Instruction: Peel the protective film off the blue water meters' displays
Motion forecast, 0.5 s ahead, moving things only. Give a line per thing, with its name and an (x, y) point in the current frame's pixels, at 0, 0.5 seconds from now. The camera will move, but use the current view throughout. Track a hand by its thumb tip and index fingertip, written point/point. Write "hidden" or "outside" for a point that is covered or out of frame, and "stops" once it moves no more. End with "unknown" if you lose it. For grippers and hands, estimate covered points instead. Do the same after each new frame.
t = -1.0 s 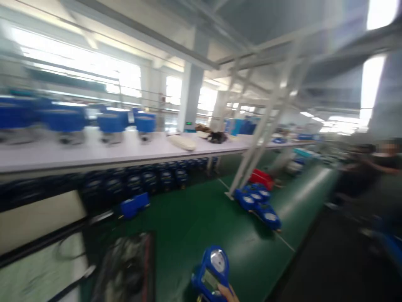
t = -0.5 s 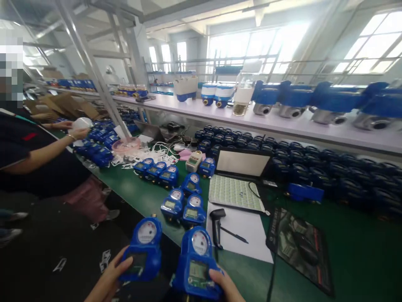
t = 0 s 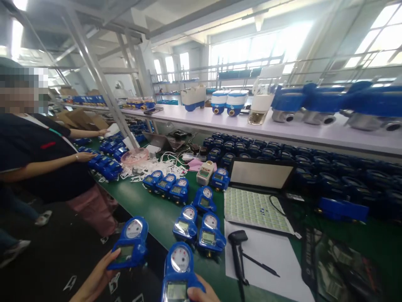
blue water meter: (131, 243) (140, 207)
blue water meter: (178, 275) (157, 220)
left hand: (123, 247)/(127, 245) (133, 208)/(138, 209)
right hand: (191, 288)/(182, 269) (157, 227)/(164, 221)

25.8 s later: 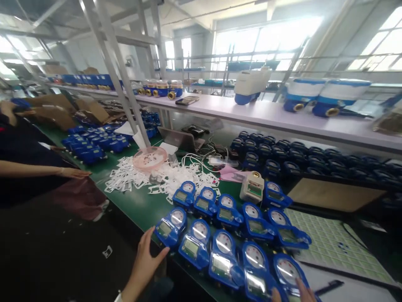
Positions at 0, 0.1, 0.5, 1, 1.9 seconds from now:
blue water meter: (196, 243) (196, 243) (196, 243) (194, 242) (156, 214)
blue water meter: (171, 227) (171, 227) (174, 221) (151, 211) (135, 191)
left hand: (164, 244)/(154, 228) (172, 241)/(163, 220) (176, 238)/(171, 213) (133, 231)/(158, 209) (139, 189)/(135, 184)

